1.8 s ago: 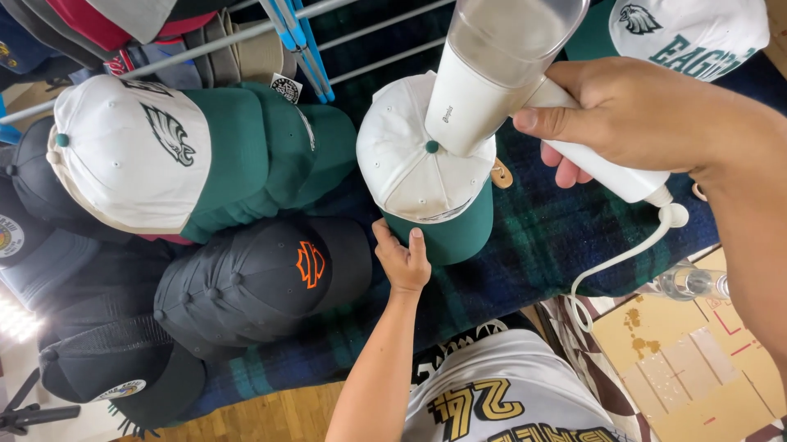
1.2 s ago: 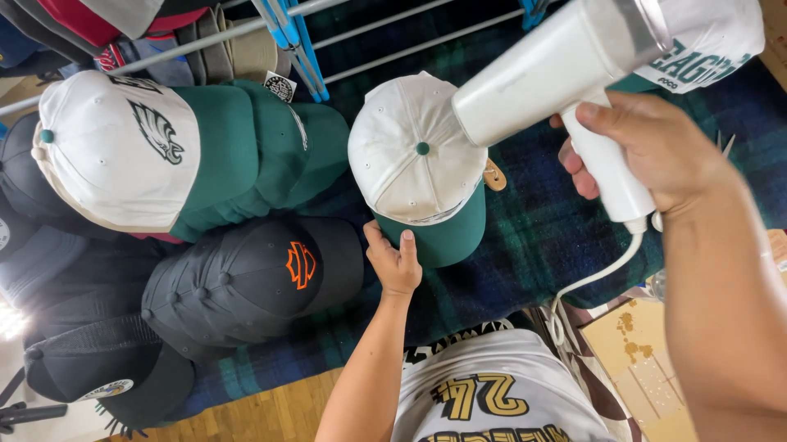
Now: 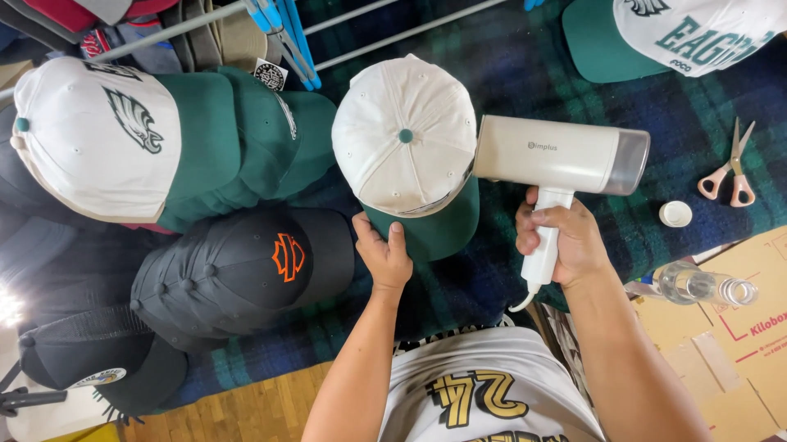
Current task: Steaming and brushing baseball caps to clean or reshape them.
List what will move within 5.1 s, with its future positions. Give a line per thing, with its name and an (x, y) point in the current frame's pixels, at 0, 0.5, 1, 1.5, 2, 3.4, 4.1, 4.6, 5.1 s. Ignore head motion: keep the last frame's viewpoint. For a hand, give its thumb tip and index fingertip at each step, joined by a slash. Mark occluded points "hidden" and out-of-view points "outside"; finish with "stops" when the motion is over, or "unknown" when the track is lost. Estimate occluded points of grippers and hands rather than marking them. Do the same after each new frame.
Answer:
white handheld garment steamer: (559, 160) (514, 240) (510, 242) (497, 261) (394, 271) (371, 268) (354, 264) (384, 276) (387, 274)
left hand: (390, 220)/(382, 218) (391, 220)/(381, 217) (384, 222)/(383, 221) (374, 226)/(382, 223) (368, 224)/(372, 243) (344, 238)/(340, 251) (378, 225)/(369, 244) (375, 226)/(364, 251) (371, 224)/(357, 247)
right hand: (533, 218)/(529, 199) (470, 278)/(479, 264) (460, 270)/(469, 260) (472, 302)/(474, 289) (426, 311)/(427, 283) (395, 305)/(405, 277) (382, 303)/(389, 273) (412, 314)/(419, 284) (420, 314)/(422, 282)

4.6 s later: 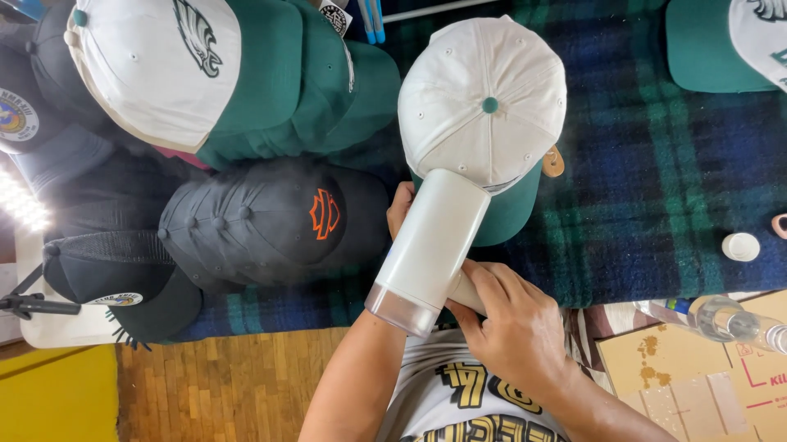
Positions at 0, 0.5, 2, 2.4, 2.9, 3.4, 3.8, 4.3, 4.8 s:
white handheld garment steamer: (429, 252) (434, 251) (498, 243) (510, 260) (598, 216) (574, 232) (577, 229) (564, 238) (571, 240)
left hand: (428, 198)/(412, 222) (421, 195)/(403, 217) (418, 203)/(415, 214) (417, 203)/(425, 204) stops
right hand: (452, 296)/(465, 267) (462, 298)/(470, 266) (507, 309)/(517, 267) (525, 282)/(528, 271) (557, 260)/(551, 240) (521, 263)/(526, 248) (527, 263)/(530, 248) (516, 267)/(518, 254) (521, 269)/(524, 258)

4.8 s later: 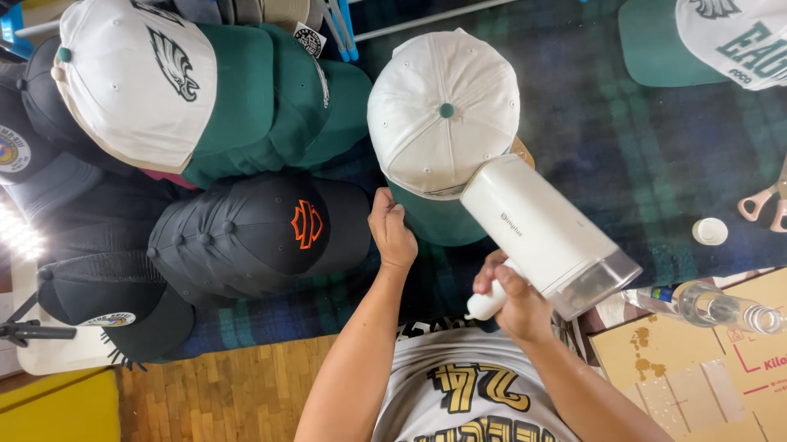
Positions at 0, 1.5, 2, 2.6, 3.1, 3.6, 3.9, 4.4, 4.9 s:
white handheld garment steamer: (544, 236) (563, 220) (576, 191) (618, 108) (522, 40) (613, 57) (598, 116) (596, 96) (586, 17)
left hand: (395, 208)/(404, 211) (395, 210)/(402, 214) (394, 211)/(401, 215) (393, 210)/(397, 219) (392, 212)/(392, 224) (393, 211)/(390, 223) (393, 209)/(398, 216) stops
right hand: (498, 267)/(501, 256) (513, 253)/(509, 252) (531, 237)/(534, 220) (597, 177)/(590, 167) (528, 99)/(532, 94) (628, 98)/(610, 116) (584, 158)/(573, 158) (589, 142)/(578, 141) (595, 93)/(604, 100)

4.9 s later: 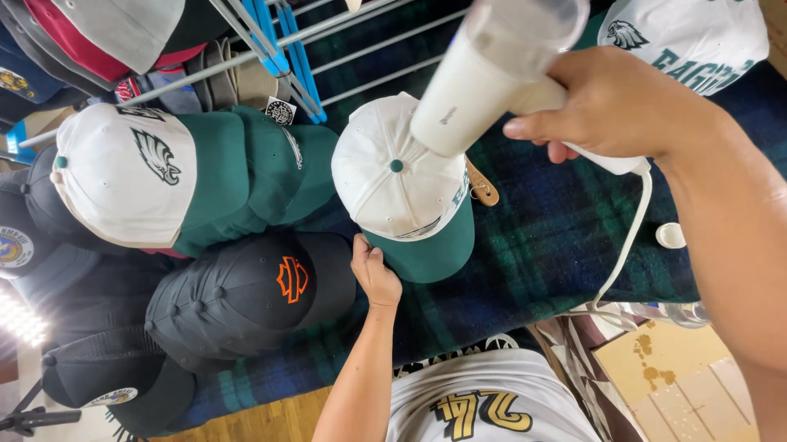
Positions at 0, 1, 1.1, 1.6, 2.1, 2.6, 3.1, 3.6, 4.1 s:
white handheld garment steamer: (494, 71) (483, 47) (498, 55) (529, 120) (539, 176) (538, 204) (536, 209) (522, 235) (521, 236)
right hand: (515, 131)/(527, 135) (506, 65)/(502, 87) (515, 83)/(505, 101) (537, 148)/(525, 157) (530, 212)/(522, 212) (517, 240)/(512, 233) (512, 244)/(509, 237) (490, 266)/(491, 259) (485, 266)/(487, 260)

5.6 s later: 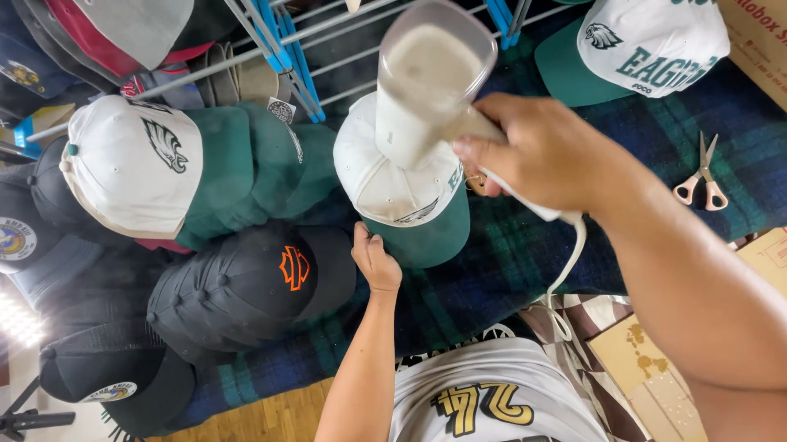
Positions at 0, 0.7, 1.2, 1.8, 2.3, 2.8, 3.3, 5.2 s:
white handheld garment steamer: (430, 92) (410, 35) (494, 74) (531, 135) (524, 202) (506, 238) (434, 278) hidden
right hand: (459, 143)/(466, 157) (431, 18)/(451, 34) (524, 78)/(504, 109) (527, 184)/(525, 179) (498, 245)/(502, 229) (474, 272)/(470, 270) (461, 310)/(460, 289) unknown

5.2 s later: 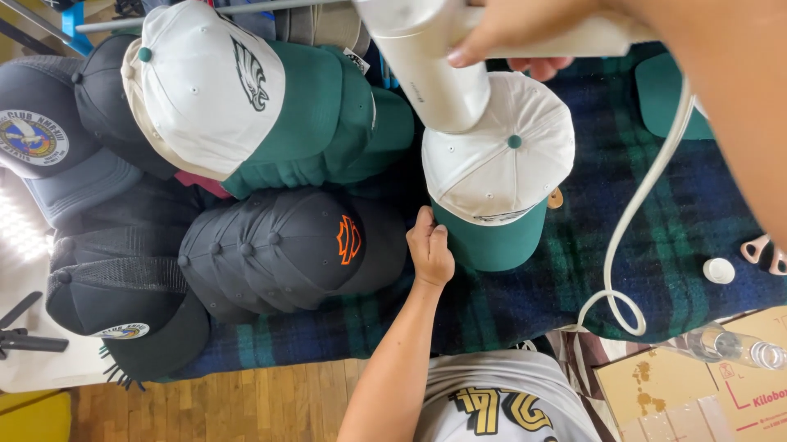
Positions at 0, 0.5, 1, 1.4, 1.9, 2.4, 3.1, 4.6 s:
white handheld garment steamer: hidden hidden (543, 20) (618, 53) (625, 130) (638, 143) (635, 169) (595, 250)

